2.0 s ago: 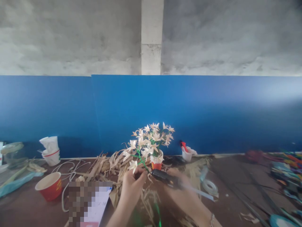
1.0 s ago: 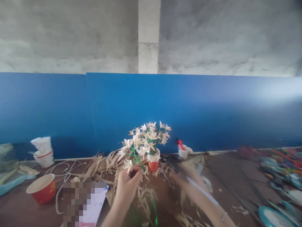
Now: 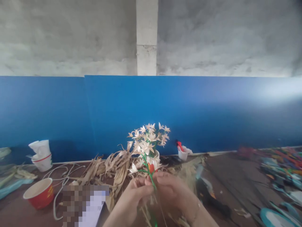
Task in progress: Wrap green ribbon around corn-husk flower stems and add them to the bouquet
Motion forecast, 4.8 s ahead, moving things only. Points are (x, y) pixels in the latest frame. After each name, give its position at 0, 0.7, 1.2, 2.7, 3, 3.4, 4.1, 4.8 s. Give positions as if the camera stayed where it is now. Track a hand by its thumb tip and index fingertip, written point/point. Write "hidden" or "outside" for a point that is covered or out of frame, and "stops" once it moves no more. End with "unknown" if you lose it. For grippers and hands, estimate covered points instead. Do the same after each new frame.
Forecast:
corn-husk flower sprig with green stem: (144, 161) (150, 168) (152, 169) (151, 168) (152, 169) (151, 169) (150, 168) (144, 166)
green ribbon: (154, 216) (158, 225) (158, 224) (157, 216) stops
left hand: (155, 187)/(149, 192) (157, 200)/(153, 200) (155, 195)/(149, 201) (154, 196)/(150, 196) (157, 193)/(151, 197) unknown
right hand: (154, 179)/(149, 187) (158, 191)/(160, 197) (154, 190)/(157, 195) (154, 186)/(156, 191) (155, 188)/(158, 192) (154, 187)/(157, 191) (152, 186)/(154, 189) (152, 187)/(152, 191)

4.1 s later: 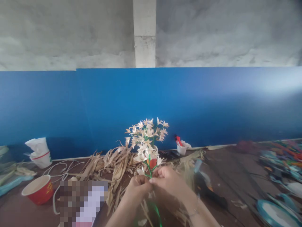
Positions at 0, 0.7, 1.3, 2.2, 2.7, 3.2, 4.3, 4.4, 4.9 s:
corn-husk flower sprig with green stem: (148, 163) (142, 161) (144, 161) (139, 159) (137, 158) (132, 156) (128, 160) (129, 161) (143, 171)
green ribbon: (157, 211) (156, 209) (156, 207) (155, 208) (155, 208) (154, 206) (153, 201) (154, 201) (160, 207)
scissors: hidden hidden hidden hidden hidden (164, 173) (166, 166) (165, 157) (163, 157)
left hand: (154, 186)/(148, 190) (148, 178)/(146, 182) (148, 179)/(150, 183) (149, 176)/(149, 178) (149, 173)/(149, 174) (143, 167)/(141, 174) (142, 168)/(138, 164) (144, 169)/(140, 164) (165, 188)/(164, 182)
right hand: (151, 181)/(152, 184) (150, 182)/(151, 185) (153, 179)/(153, 185) (152, 176)/(151, 179) (155, 174)/(152, 176) (171, 172)/(170, 179) (168, 173)/(169, 172) (163, 165)/(161, 166) (156, 164)/(159, 158)

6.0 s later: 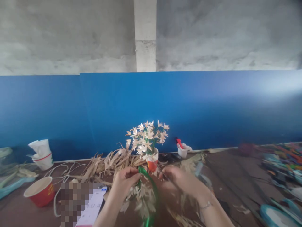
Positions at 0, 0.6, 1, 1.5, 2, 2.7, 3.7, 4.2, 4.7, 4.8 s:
corn-husk flower sprig with green stem: (138, 194) (136, 192) (141, 197) (142, 189) (141, 195) (147, 196) (150, 196) stops
green ribbon: (153, 187) (150, 185) (143, 172) (147, 210) (138, 170) (137, 173) (138, 176) (138, 176) (127, 203) (132, 209)
scissors: (161, 175) (155, 179) (155, 178) hidden hidden hidden hidden hidden hidden hidden
left hand: (141, 174)/(140, 174) (139, 169)/(134, 172) (139, 171)/(133, 175) (137, 170)/(134, 172) (138, 170)/(133, 171) (142, 175)/(136, 177) (141, 179)/(137, 180) (142, 181)/(138, 182) (142, 181)/(137, 181) (141, 179)/(137, 180)
right hand: (162, 182)/(161, 180) (165, 202)/(163, 198) (161, 198)/(157, 194) (152, 195)/(149, 193) (148, 194)/(145, 195) (145, 180)/(138, 183) (149, 187)/(144, 192) (145, 189)/(145, 192) unknown

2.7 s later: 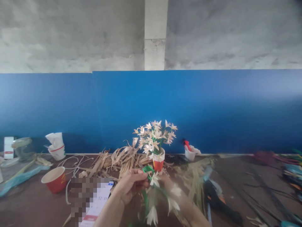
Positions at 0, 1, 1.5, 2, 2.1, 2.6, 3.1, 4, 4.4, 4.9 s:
corn-husk flower sprig with green stem: (157, 195) (159, 196) (160, 199) (159, 199) (159, 199) (144, 197) (143, 198) (119, 180) (92, 196) (92, 196)
green ribbon: (148, 172) (148, 174) (148, 175) (137, 200) (142, 207) stops
scissors: hidden hidden hidden hidden hidden (167, 177) (170, 175) (173, 167) (172, 169) (160, 178)
left hand: (148, 174)/(142, 176) (146, 178)/(142, 178) (148, 180)/(144, 181) (147, 180)/(143, 179) (147, 178)/(142, 178) (144, 170)/(141, 169) (147, 173)/(143, 178) (138, 175)/(141, 178) (142, 175)/(145, 170) (150, 172)/(152, 176)
right hand: (152, 179)/(144, 181) (155, 187)/(149, 191) (151, 188)/(150, 191) unknown

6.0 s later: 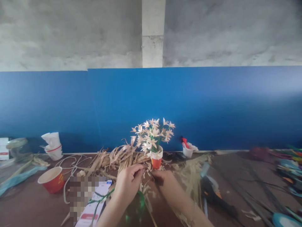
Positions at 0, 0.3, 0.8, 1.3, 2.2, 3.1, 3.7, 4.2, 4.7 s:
corn-husk flower sprig with green stem: (93, 199) (93, 199) (93, 199) (93, 199) (93, 199) (93, 199) (92, 198) (126, 186) (160, 146)
left hand: (142, 169)/(146, 172) (140, 170)/(145, 170) (140, 170)/(144, 171) (140, 169)/(145, 172) (135, 164)/(138, 165) (145, 178)/(149, 183) (144, 175)/(149, 177) outside (191, 224)/(194, 212)
right hand: (149, 183)/(149, 189) (148, 184)/(149, 190) (147, 186)/(148, 189) (145, 184)/(147, 187) (159, 185)/(158, 182) (152, 177)/(145, 175) (157, 172)/(154, 176) unknown

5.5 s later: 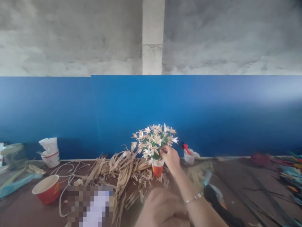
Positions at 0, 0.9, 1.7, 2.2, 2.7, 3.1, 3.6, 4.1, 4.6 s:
corn-husk flower sprig with green stem: (163, 140) (166, 145) (166, 142) (174, 151) stops
dried corn husk strip: hidden hidden hidden hidden hidden hidden (114, 161) (114, 160) (109, 153)
left hand: outside/(190, 225) outside outside outside unknown
right hand: (162, 150)/(161, 151) (163, 157)/(161, 158) (160, 150)/(160, 151) (160, 156)/(160, 156) (166, 160)/(164, 160) (167, 183)/(166, 187) (162, 216)/(157, 209) (171, 210)/(161, 200) (166, 198)/(159, 186)

